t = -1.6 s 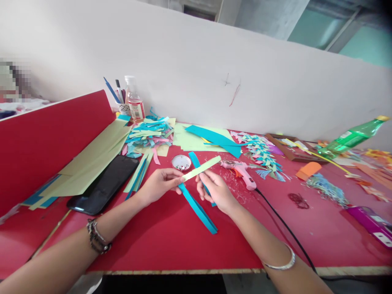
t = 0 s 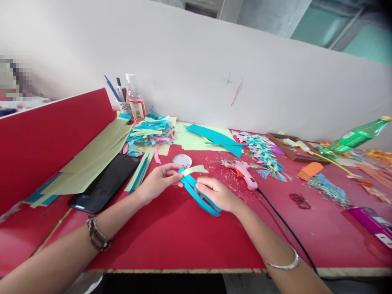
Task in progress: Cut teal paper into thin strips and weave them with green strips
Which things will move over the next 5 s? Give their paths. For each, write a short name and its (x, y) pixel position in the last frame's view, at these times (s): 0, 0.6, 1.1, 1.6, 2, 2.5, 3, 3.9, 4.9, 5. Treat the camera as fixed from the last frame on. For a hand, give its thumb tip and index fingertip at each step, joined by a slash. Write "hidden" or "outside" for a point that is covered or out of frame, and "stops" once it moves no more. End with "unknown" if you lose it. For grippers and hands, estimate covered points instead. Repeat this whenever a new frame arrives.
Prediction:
woven teal and green paper strips: (191, 183) (193, 187) (195, 191) (194, 191) (192, 192) (190, 193) (189, 195) (198, 196) stops
left hand: (185, 175)/(185, 169) (187, 177)/(186, 167) (189, 183)/(190, 170) (192, 187)/(189, 189) (192, 186)/(193, 184) (194, 190)/(196, 188) (189, 179)/(188, 185) (190, 184)/(181, 197) (189, 183)/(186, 195) (189, 183)/(186, 195)
right hand: (195, 185)/(200, 195) (194, 186)/(197, 194) (197, 178)/(190, 183) (199, 175)/(198, 182) (199, 175)/(197, 180) (199, 175)/(198, 179) (194, 181)/(194, 183) (194, 180)/(194, 180) (193, 183)/(193, 188) (193, 184)/(193, 188)

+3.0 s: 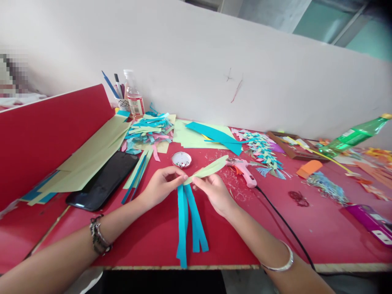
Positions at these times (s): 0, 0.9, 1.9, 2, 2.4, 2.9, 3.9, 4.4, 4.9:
woven teal and green paper strips: (187, 193) (197, 193) (195, 191) (195, 191) (196, 193) (198, 194) (190, 184) (185, 176) (187, 181)
left hand: (188, 177)/(187, 182) (189, 182)/(180, 195) (188, 181)/(185, 193) (188, 181)/(184, 193) (190, 185)/(187, 197) (191, 186)/(192, 189) (182, 170)/(182, 181) (175, 162)/(175, 174) (180, 168)/(180, 179)
right hand: (193, 178)/(193, 181) (193, 177)/(193, 177) (192, 181)/(192, 185) (192, 182)/(191, 185) (191, 182)/(188, 183) (193, 178)/(193, 182) (190, 182)/(188, 189) (195, 187)/(196, 191) (192, 190)/(190, 173)

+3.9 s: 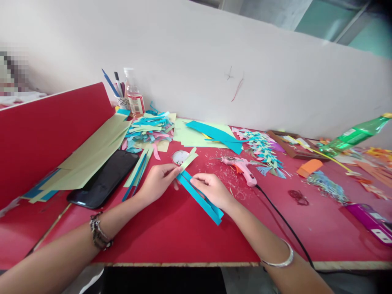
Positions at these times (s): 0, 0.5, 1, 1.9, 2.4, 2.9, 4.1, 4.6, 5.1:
woven teal and green paper strips: (190, 183) (185, 175) (187, 179) (186, 177) (189, 183) (193, 194) (188, 199) (188, 199) (189, 196)
folded teal paper strip: (138, 176) (138, 176) (138, 176) (138, 176) (138, 176) (138, 176) (138, 176) (150, 173) (208, 144)
left hand: (182, 169)/(182, 179) (176, 161)/(175, 172) (180, 167)/(180, 178) (180, 168)/(180, 175) (181, 169)/(176, 180) (189, 180)/(182, 190) (179, 179)/(185, 171) (182, 180)/(179, 187) (184, 179)/(179, 188)
right hand: (190, 180)/(189, 188) (195, 186)/(196, 189) (193, 188)/(190, 171) (191, 189)/(192, 183) (190, 188)/(191, 187) (196, 174)/(197, 184) (147, 163)/(141, 154) (152, 157)/(147, 158) (215, 146)/(208, 143)

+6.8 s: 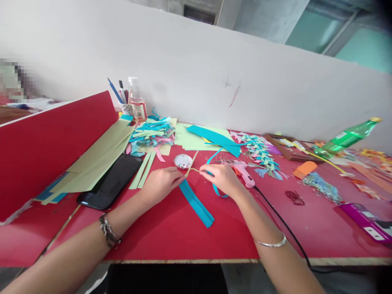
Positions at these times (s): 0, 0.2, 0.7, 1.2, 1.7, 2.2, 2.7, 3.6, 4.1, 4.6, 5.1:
woven teal and green paper strips: (190, 193) (189, 191) (187, 191) (187, 192) (186, 188) (185, 186) (188, 187) (188, 184) (190, 187) stops
folded teal paper strip: (211, 172) (208, 163) (204, 159) (191, 157) (204, 154) (229, 174) (210, 175) (195, 189) (211, 186) (207, 179) (204, 173)
left hand: (184, 178)/(179, 183) (184, 176)/(181, 180) (181, 176)/(187, 166) (181, 176)/(186, 173) (176, 174)/(178, 174) (174, 172)/(177, 173) (176, 171)/(179, 172) (180, 172)/(182, 172) (181, 172)/(183, 168) (182, 172)/(184, 165) (183, 176)/(186, 170)
right hand: (202, 172)/(200, 173) (199, 174)/(198, 175) (195, 178)/(194, 178) (191, 182)/(191, 183) (201, 171)/(193, 170) (230, 157)/(218, 163) (205, 169)/(195, 159) (202, 170)/(189, 168) (202, 167)/(193, 164) (208, 165)/(198, 160) (212, 162)/(203, 154)

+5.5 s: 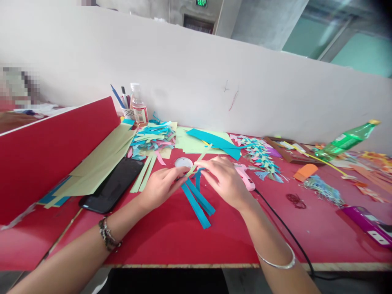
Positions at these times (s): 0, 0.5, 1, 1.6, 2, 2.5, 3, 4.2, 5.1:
woven teal and green paper strips: (192, 192) (192, 191) (190, 183) (192, 186) (191, 181) (191, 182) (192, 183) (194, 185) (195, 185)
folded teal paper strip: (198, 177) (197, 175) (194, 169) (198, 172) (196, 168) (194, 170) (194, 175) (199, 177) (204, 191)
left hand: (185, 181)/(187, 173) (185, 182)/(188, 173) (180, 173)/(181, 163) (185, 171)/(186, 168) (184, 170)/(183, 168) (183, 170)/(181, 169) (185, 172)/(183, 170) (186, 173)/(186, 178) (186, 174)/(186, 178)
right hand: (205, 172)/(193, 166) (203, 171)/(200, 169) (201, 168)/(195, 167) (197, 170)/(193, 171) (198, 171)/(196, 177) (197, 173)/(194, 175) (192, 175)/(185, 172) (191, 176)/(185, 172) (194, 172)/(189, 176)

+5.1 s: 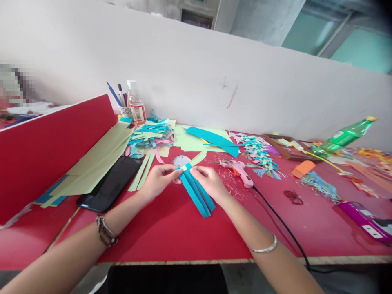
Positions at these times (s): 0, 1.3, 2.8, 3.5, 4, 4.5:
woven teal and green paper strips: (192, 183) (193, 185) (194, 211) stops
left hand: (183, 172)/(184, 176) (185, 177)/(181, 185) (179, 225)/(190, 208) (169, 266)/(189, 224) (171, 264)/(189, 226) (171, 262)/(186, 224)
right hand: (191, 170)/(187, 174) (190, 173)/(187, 177) (187, 199)/(185, 200) (198, 218)/(195, 209) (198, 222)/(195, 214) (194, 215)/(188, 214)

